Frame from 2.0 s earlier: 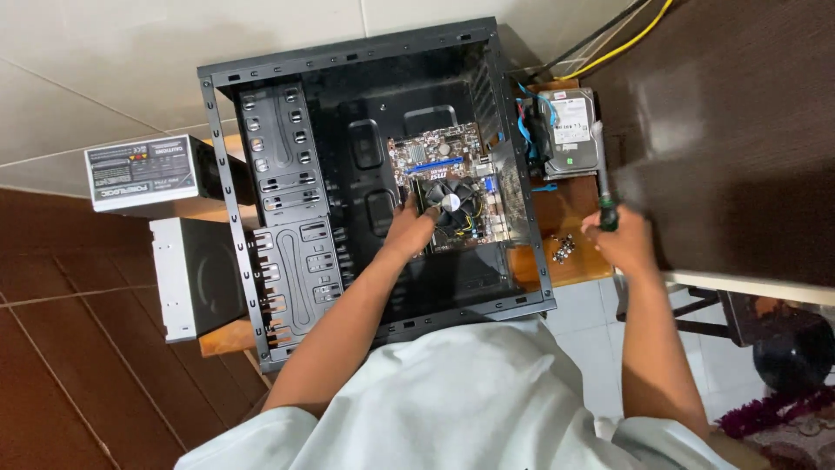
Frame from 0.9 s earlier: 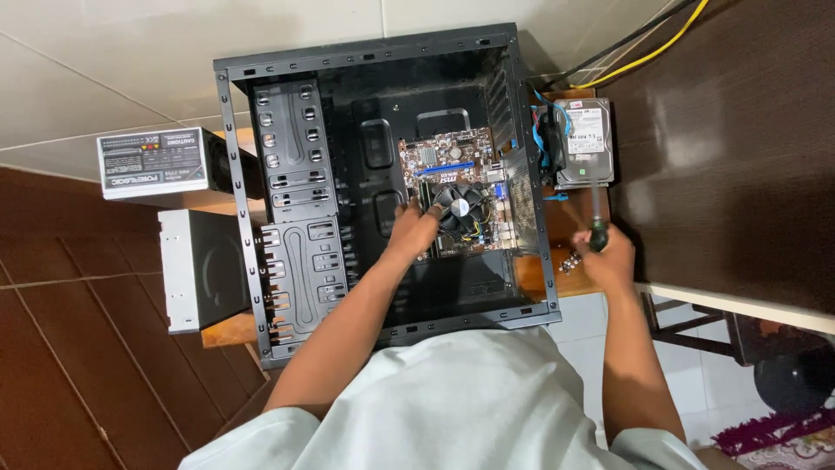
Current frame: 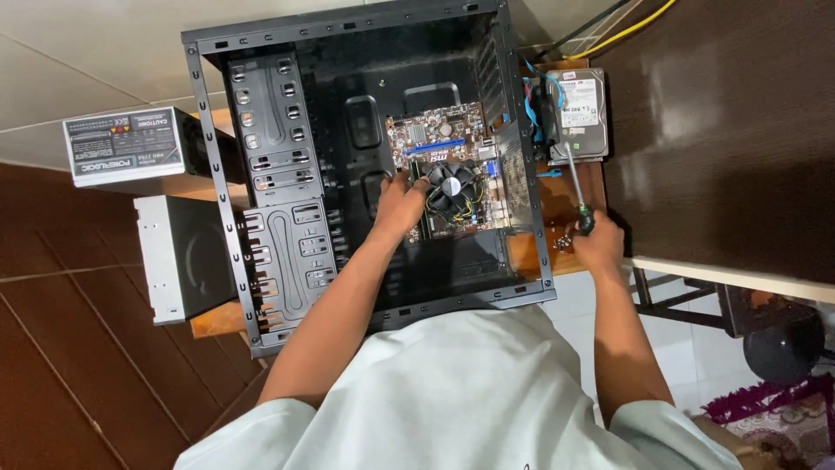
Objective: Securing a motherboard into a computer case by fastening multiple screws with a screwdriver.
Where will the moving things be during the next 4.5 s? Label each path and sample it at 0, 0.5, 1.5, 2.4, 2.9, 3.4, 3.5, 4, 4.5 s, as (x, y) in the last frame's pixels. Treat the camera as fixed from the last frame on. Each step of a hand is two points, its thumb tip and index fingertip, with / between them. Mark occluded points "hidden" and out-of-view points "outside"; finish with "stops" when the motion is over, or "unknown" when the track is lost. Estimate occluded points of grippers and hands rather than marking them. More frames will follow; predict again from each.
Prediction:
green-handled screwdriver: (582, 206) (574, 213) (540, 228) (494, 269) (505, 281) (511, 289) (513, 289) (486, 240) (487, 238)
small silver screw: hidden hidden (473, 256) (409, 222) (403, 245) (416, 262) (415, 264) (398, 185) (395, 182)
left hand: (426, 179)/(407, 175) (425, 180)/(408, 175) (465, 266)/(471, 244) (401, 238)/(393, 218) (393, 249)/(398, 242) (421, 271)/(411, 261) (420, 272)/(411, 262) (391, 175)/(403, 168) (382, 175)/(397, 170)
right hand: (578, 225)/(583, 229) (577, 242)/(585, 223) (483, 255)/(507, 261) (504, 301)/(502, 271) (522, 307)/(523, 272) (538, 318)/(530, 275) (536, 318)/(540, 280) (513, 267)/(516, 243) (515, 267)/(516, 244)

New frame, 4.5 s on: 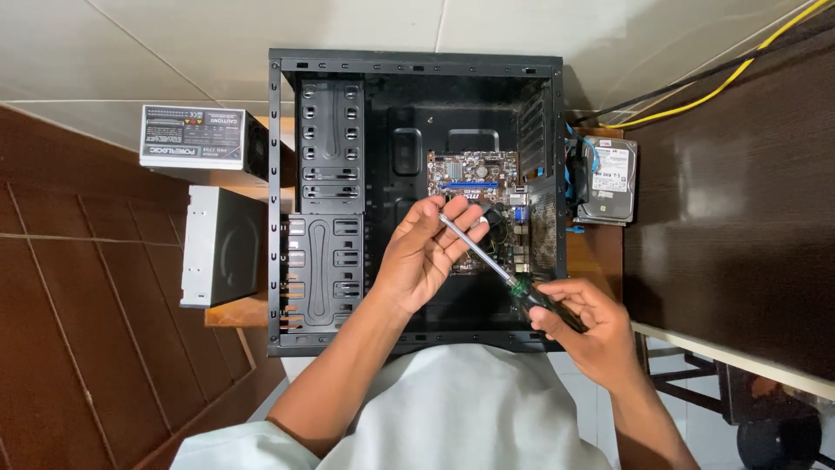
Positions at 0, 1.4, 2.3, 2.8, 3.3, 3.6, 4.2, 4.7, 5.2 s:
green-handled screwdriver: (513, 282) (506, 292) (505, 207) (468, 208) (467, 204) (465, 178) (448, 146) (449, 153) (447, 165)
small silver screw: (440, 215) (439, 230) (439, 162) hidden hidden hidden hidden hidden hidden
left hand: (430, 208)/(442, 205) (433, 226)/(442, 224) (439, 168)/(437, 156) (426, 191)/(431, 199) (425, 182)/(426, 192) (419, 179)/(424, 183) (420, 199)/(415, 183) (422, 199)/(421, 185) (425, 192)/(422, 185)
right hand: (537, 314)/(540, 293) (527, 320)/(531, 301) (524, 230)/(526, 218) (484, 229)/(483, 218) (477, 218)/(476, 208) (469, 188)/(472, 164) (447, 152)/(436, 126) (441, 155)/(440, 132) (451, 173)/(451, 154)

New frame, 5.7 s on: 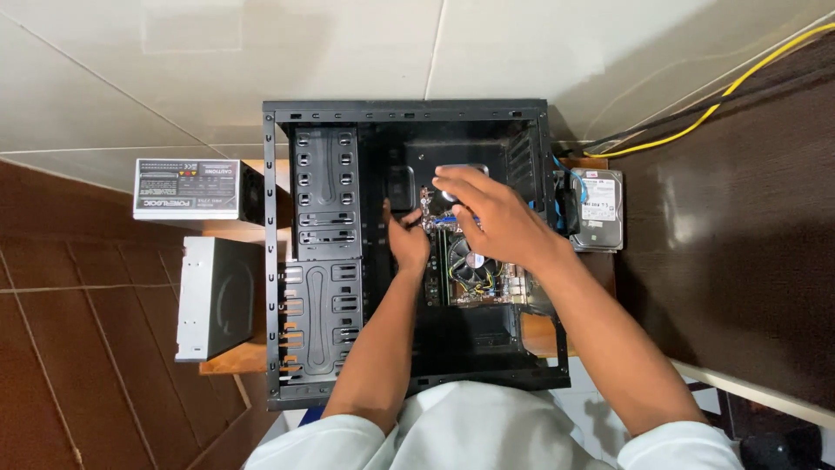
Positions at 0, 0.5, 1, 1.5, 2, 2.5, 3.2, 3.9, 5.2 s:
left hand: (417, 230)/(386, 205) (421, 218)/(399, 205) (417, 212)/(406, 205) (417, 226)/(407, 207) (435, 232)/(415, 201) (414, 218)/(409, 205) (414, 219)/(415, 208) stops
right hand: (454, 203)/(431, 186) (437, 201)/(442, 175) (448, 203)/(437, 186) (449, 202)/(441, 185) (445, 211)/(443, 187) (459, 217)/(436, 202) (459, 206)/(440, 197) (466, 215)/(446, 206) (456, 216)/(442, 197)

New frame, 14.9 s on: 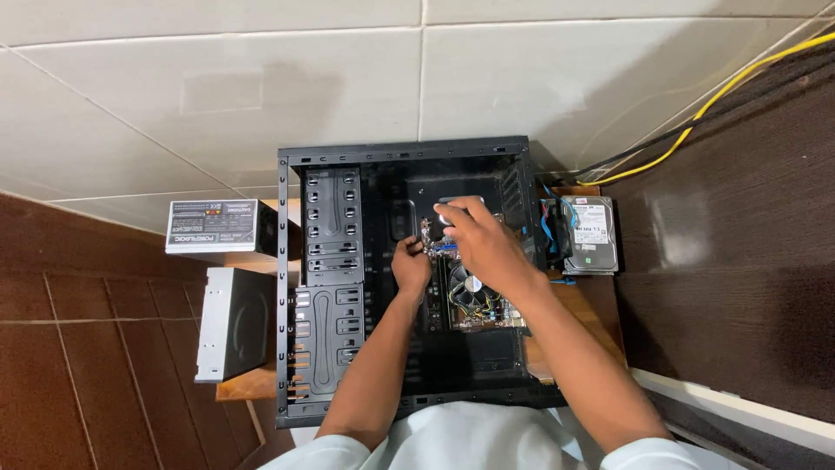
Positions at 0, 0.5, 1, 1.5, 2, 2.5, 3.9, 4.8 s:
green-handled screwdriver: (442, 225) (439, 233) (439, 228) (432, 231) (433, 240) (438, 232) (443, 226) (436, 229)
right hand: (446, 232)/(434, 216) (452, 231)/(436, 218) (432, 230)/(437, 213) (434, 237)/(427, 224) (440, 251)/(425, 235) (430, 240)/(428, 215) (445, 234)/(439, 211) (430, 240)/(428, 214)

